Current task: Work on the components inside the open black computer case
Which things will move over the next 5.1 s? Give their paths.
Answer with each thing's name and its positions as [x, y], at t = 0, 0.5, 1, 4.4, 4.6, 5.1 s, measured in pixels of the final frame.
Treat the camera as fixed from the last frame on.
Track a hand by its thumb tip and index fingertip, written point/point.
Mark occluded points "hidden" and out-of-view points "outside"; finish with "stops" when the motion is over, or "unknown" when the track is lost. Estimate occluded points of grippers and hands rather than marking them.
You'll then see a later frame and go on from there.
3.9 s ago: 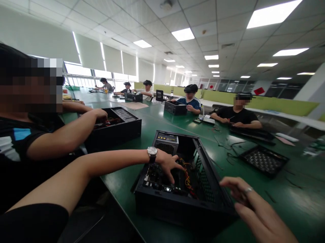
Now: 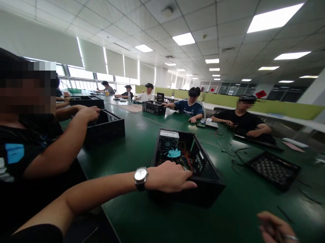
black computer case with silver power supply: [184, 165] [97, 131] stops
black computer case with reddish motherboard: [154, 108] [154, 108] [154, 108] [154, 108] [154, 108] [173, 128]
CPU cooler with blue fan: [174, 154] [174, 169] [170, 155] [88, 127] stops
left hand: [195, 182]/[188, 175] [172, 177]/[183, 169] [160, 163]/[184, 150] [192, 205]/[195, 191] [189, 193]/[192, 186] [176, 130]/[176, 122]

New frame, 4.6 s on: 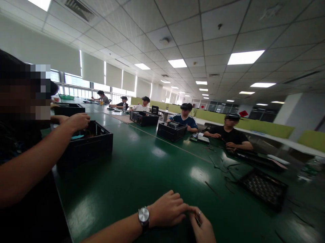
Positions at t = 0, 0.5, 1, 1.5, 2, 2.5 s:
black computer case with reddish motherboard: [172, 131] [168, 141] [167, 148] [167, 196] stops
CPU cooler with black fan: hidden hidden hidden [156, 181] [159, 165] [155, 162]
left hand: [184, 216]/[187, 207] [170, 144]/[170, 135] [177, 154]/[171, 151] [152, 182]/[168, 182] [150, 173]/[166, 163] [149, 173]/[162, 157]
right hand: [189, 212]/[187, 213] [188, 213]/[184, 214] [199, 213]/[195, 212] [224, 222]/[213, 204] [171, 183]/[171, 180] [152, 182]/[152, 176]

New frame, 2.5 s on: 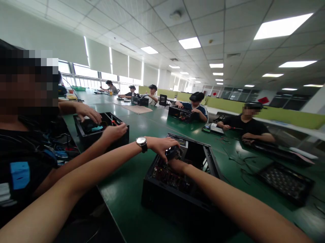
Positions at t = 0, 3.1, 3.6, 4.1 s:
large black computer case with metal drive bays: [183, 114] [185, 134] [185, 134] [189, 171]
right hand: [169, 170]/[168, 165] [179, 143]/[181, 138] [179, 140]/[181, 139] [200, 214]/[196, 212]

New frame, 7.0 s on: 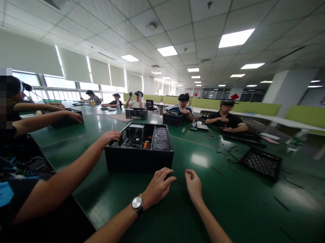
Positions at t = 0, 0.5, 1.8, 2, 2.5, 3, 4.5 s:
black computer case with honeycomb vents: [174, 119] [174, 119] [174, 119] [174, 119] [174, 119] [174, 119] [164, 172]
CPU cooler with finned heatsink: hidden hidden [171, 194] [174, 188] [171, 177] [172, 168] [150, 162]
left hand: [168, 184]/[176, 179] [169, 176]/[173, 170] [170, 197]/[188, 186] [168, 188]/[186, 183] [164, 179]/[183, 171] [166, 171]/[184, 164] [124, 174]/[140, 164]
right hand: [187, 170]/[186, 171] [195, 178]/[192, 178] [207, 207]/[200, 206] [200, 194]/[194, 190] [172, 185]/[166, 185] [191, 171]/[184, 172] [203, 170]/[197, 166]

